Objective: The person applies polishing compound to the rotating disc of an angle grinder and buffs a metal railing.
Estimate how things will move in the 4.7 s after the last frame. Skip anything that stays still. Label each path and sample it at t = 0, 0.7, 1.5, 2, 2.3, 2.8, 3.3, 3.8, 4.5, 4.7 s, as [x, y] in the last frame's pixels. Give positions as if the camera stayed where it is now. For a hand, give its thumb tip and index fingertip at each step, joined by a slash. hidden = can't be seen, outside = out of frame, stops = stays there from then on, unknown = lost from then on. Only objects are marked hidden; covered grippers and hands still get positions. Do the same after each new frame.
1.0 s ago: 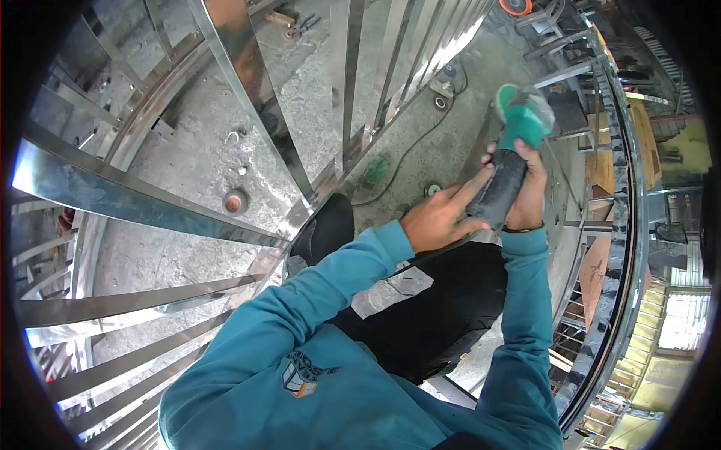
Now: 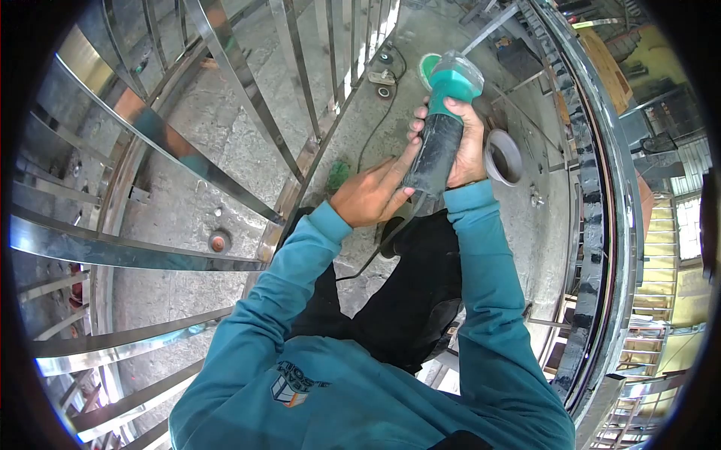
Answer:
green and black angle grinder: [445, 118] [400, 137] [343, 163] [331, 161] stops
left hand: [411, 190]/[416, 142] [399, 198]/[385, 165] [355, 158]/[361, 162] [345, 157]/[349, 162] [340, 156]/[345, 162] [340, 155]/[345, 161] [335, 154]/[337, 157] stops
right hand: [453, 100]/[431, 103] [389, 129]/[390, 137] [363, 185]/[367, 162] [349, 182]/[350, 157] [347, 180]/[348, 157] stops

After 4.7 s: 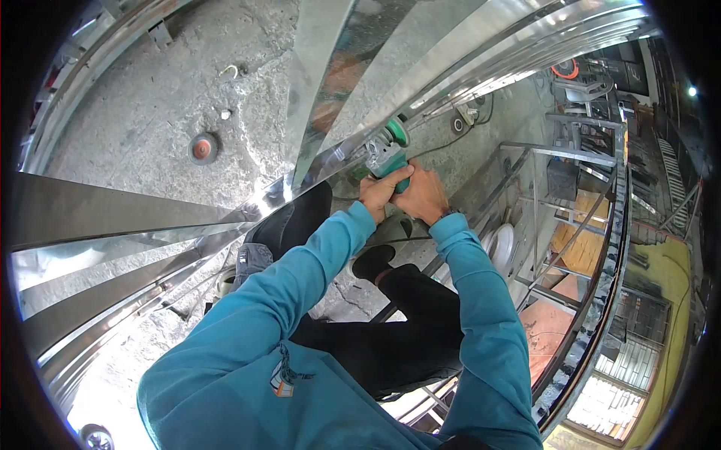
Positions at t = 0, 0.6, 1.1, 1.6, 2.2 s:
green and black angle grinder: [390, 161] [411, 187] [393, 162] [395, 169] [391, 168]
left hand: [410, 168]/[402, 168] [430, 199]/[422, 198] [413, 164]/[411, 166] [416, 176]/[411, 179] [413, 175]/[410, 174]
right hand: [395, 191]/[410, 169] [413, 222]/[428, 201] [404, 192]/[412, 172] [402, 200]/[413, 186] [401, 195]/[409, 179]

